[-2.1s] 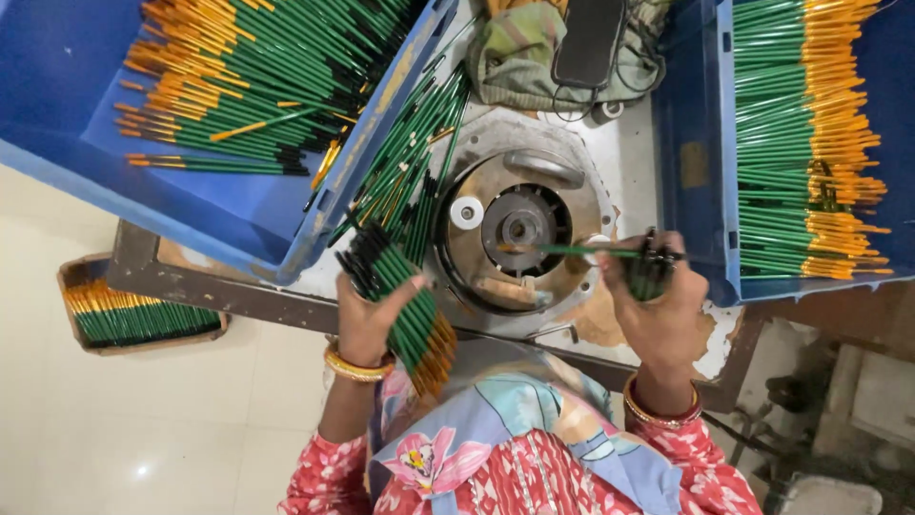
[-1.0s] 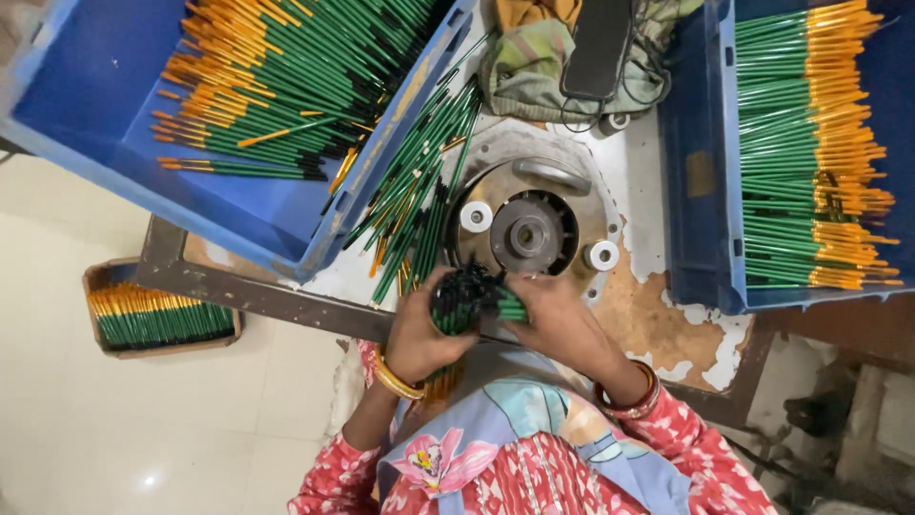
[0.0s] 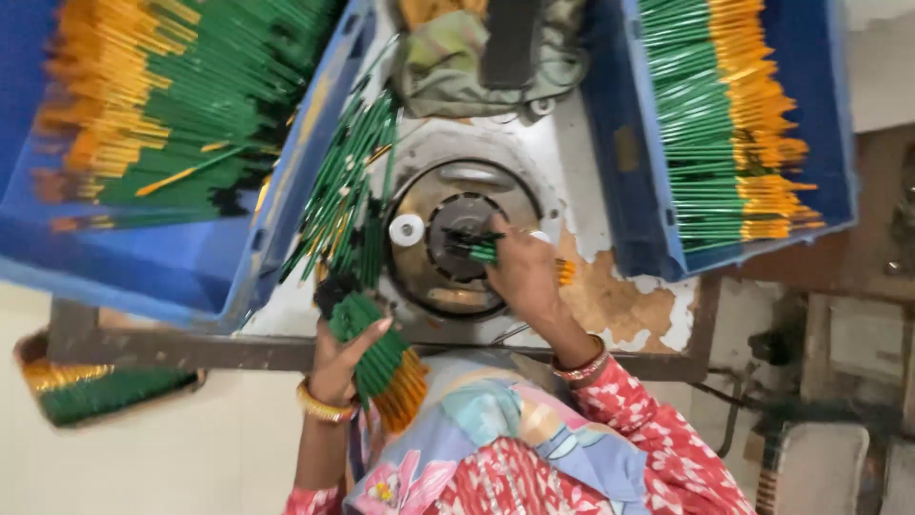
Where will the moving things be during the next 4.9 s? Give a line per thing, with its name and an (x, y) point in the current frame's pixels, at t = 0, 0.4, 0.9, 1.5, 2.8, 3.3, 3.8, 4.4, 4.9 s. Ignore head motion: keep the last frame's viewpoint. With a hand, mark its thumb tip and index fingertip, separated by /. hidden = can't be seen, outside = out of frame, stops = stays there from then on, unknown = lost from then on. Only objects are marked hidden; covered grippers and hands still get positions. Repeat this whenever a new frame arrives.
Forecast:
bundle of green paintbrushes: (372, 351) (369, 343) (379, 345) (383, 354) (409, 342) (376, 344) (390, 348) (423, 327) (391, 344)
bundle of green paintbrushes: (489, 250) (647, 236) (707, 211) hidden hidden hidden hidden hidden hidden
bundle of green paintbrushes: hidden hidden hidden (556, 252) (538, 277) (553, 249) (507, 244) (490, 301) (510, 247)
left hand: (384, 326)/(370, 301) (357, 301)/(364, 294) (393, 322)/(380, 299) (377, 305)/(385, 295) (437, 337)/(417, 301) (369, 299)/(382, 286) (401, 313)/(392, 295) (445, 331)/(420, 291) (397, 308)/(388, 294)
right hand: (489, 259)/(494, 216) (628, 225)/(633, 206) (672, 210)/(676, 184) (578, 244)/(576, 238) (528, 260)/(523, 248) (575, 245)/(571, 243) (491, 250)/(497, 240) (492, 304)/(503, 288) (509, 253)/(502, 232)

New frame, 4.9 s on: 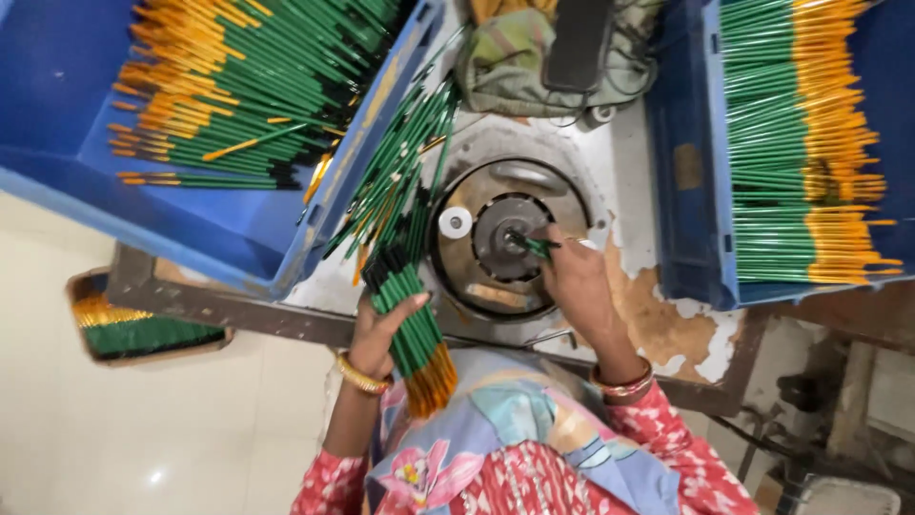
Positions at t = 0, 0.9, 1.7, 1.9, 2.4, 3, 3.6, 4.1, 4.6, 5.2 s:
bundle of green paintbrushes: (410, 332) (436, 316) (406, 324) (413, 327) (385, 311) (412, 325) (443, 316) (405, 327) (412, 318) (401, 280)
bundle of green paintbrushes: (540, 248) (508, 297) (532, 245) (532, 237) (634, 253) (530, 244) (519, 299) (543, 243) (530, 233) (499, 283)
left hand: (420, 297)/(412, 282) (461, 333)/(445, 282) (425, 309)/(415, 288) (432, 315)/(424, 289) (405, 285)/(400, 271) (433, 308)/(424, 290) (462, 329)/(448, 285) (421, 299)/(418, 281) (432, 298)/(421, 274) (419, 264)/(408, 222)
right hand: (539, 253)/(534, 232) (509, 306)/(515, 287) (530, 255)/(533, 234) (535, 248)/(531, 225) (594, 242)/(600, 235) (529, 255)/(533, 234) (506, 312)/(504, 281) (542, 256)/(537, 228) (531, 247)/(538, 214) (493, 293)/(493, 267)

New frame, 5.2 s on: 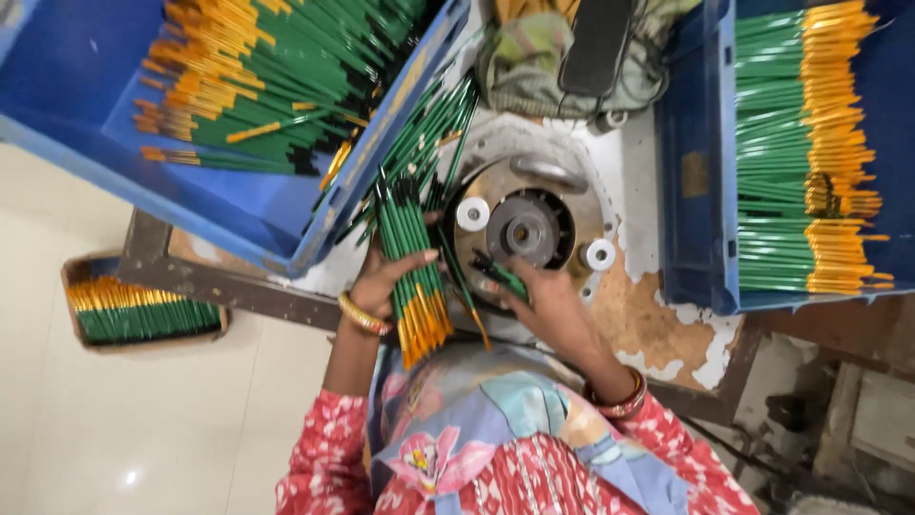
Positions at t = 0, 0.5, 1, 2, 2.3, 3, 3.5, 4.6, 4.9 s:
bundle of green paintbrushes: (410, 272) (444, 316) (405, 308) (422, 327) (420, 327) (432, 327) (417, 319) (457, 310) (412, 318)
bundle of green paintbrushes: (508, 280) (510, 278) (675, 243) (649, 285) (563, 257) (579, 255) (663, 283) (516, 306) (653, 252)
left hand: (430, 257)/(421, 216) (461, 323)/(472, 280) (425, 297)/(420, 269) (433, 291)/(432, 282) (431, 289)/(428, 282) (457, 314)/(447, 285) (422, 280)/(426, 268) (475, 337)/(472, 293) (428, 293)/(425, 270)
right hand: (502, 291)/(502, 265) (482, 296)/(488, 254) (628, 237)/(646, 224) (623, 270)/(643, 265) (562, 266)/(573, 232) (555, 266)/(554, 249) (626, 264)/(636, 256) (527, 315)/(530, 279) (616, 241)/(633, 235)

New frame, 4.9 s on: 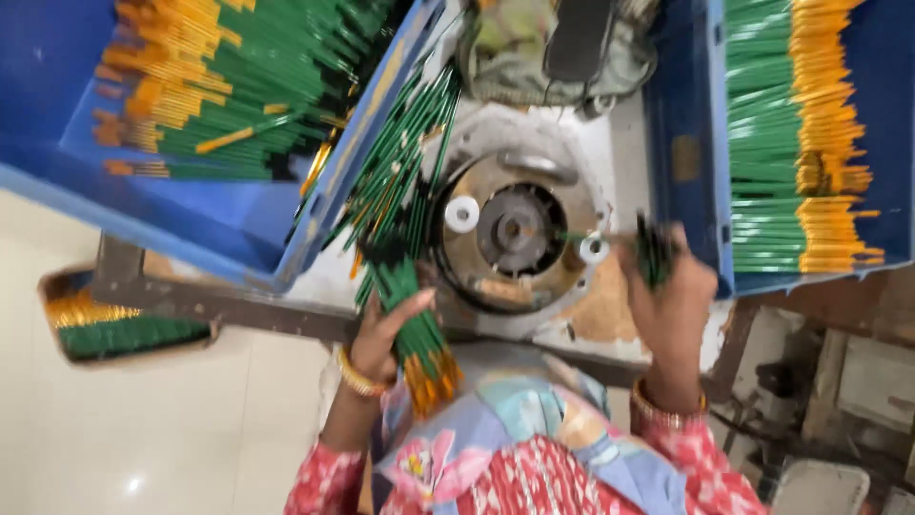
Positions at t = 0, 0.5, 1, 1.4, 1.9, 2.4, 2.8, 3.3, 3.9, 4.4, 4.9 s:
bundle of green paintbrushes: (409, 323) (418, 327) (432, 328) (406, 326) (418, 326) (427, 324) (422, 320) (428, 316) (443, 322) (423, 323) (423, 322)
bundle of green paintbrushes: (652, 255) (552, 254) (577, 275) (632, 252) (545, 249) (578, 271) (645, 256) (549, 253) (540, 305) (557, 261) (544, 257)
left hand: (425, 298)/(421, 274) (435, 308)/(424, 291) (458, 336)/(453, 305) (410, 299)/(418, 283) (433, 307)/(425, 283) (454, 329)/(451, 301) (431, 295)/(429, 274) (447, 297)/(441, 281) (472, 342)/(462, 326) (439, 305)/(431, 293) (442, 307)/(435, 287)
right hand: (615, 243)/(632, 237) (548, 268)/(552, 237) (547, 265)/(559, 253) (595, 251)/(611, 242) (545, 261)/(548, 230) (545, 262)/(556, 249) (605, 260)/(622, 252) (548, 265)/(551, 237) (508, 309)/(516, 281) (557, 270)/(562, 243) (537, 264)/(548, 239)

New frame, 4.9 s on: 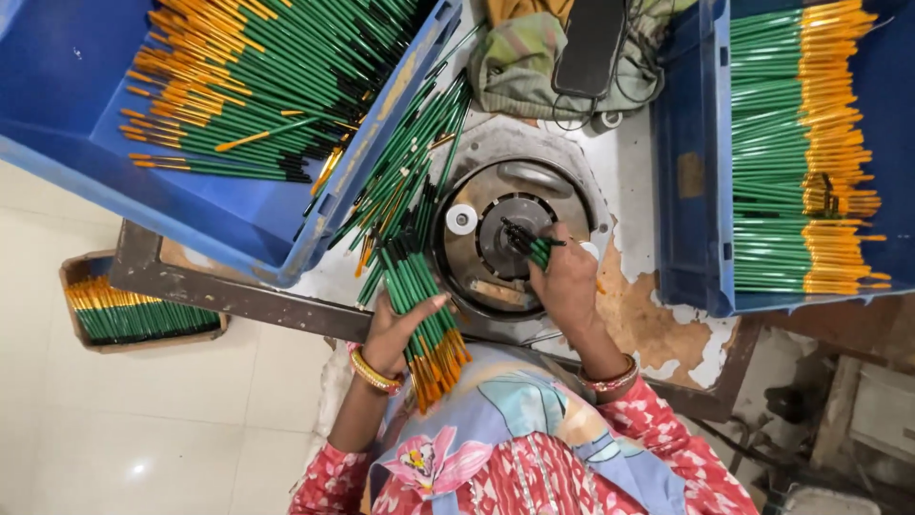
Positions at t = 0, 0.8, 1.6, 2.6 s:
bundle of green paintbrushes: (539, 250) (614, 264) (544, 241) (539, 243)
right hand: (533, 258)/(543, 232) (579, 250)/(597, 235) (539, 255)/(544, 225) (537, 259)/(540, 225)

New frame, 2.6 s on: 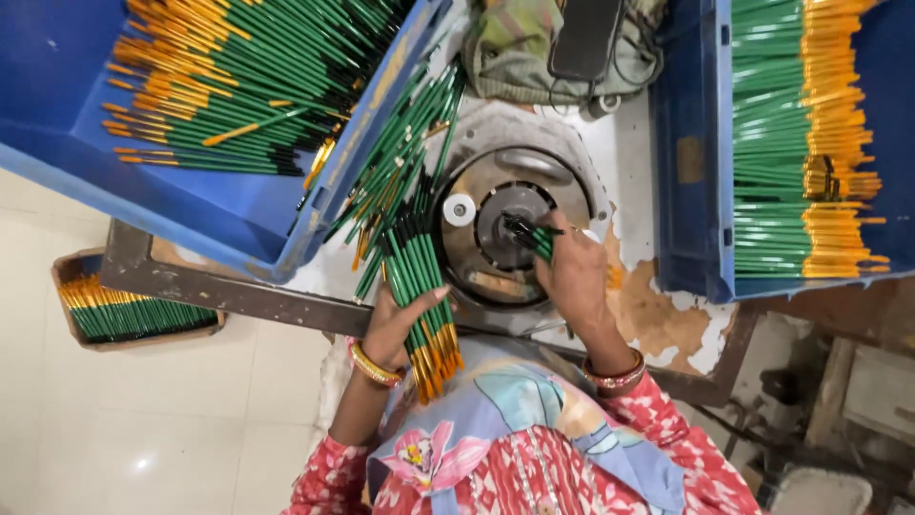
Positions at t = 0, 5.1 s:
bundle of green paintbrushes: (542, 240) (746, 147)
left hand: (440, 294)/(436, 281) outside
right hand: (539, 256)/(543, 222) (737, 134)/(747, 134)

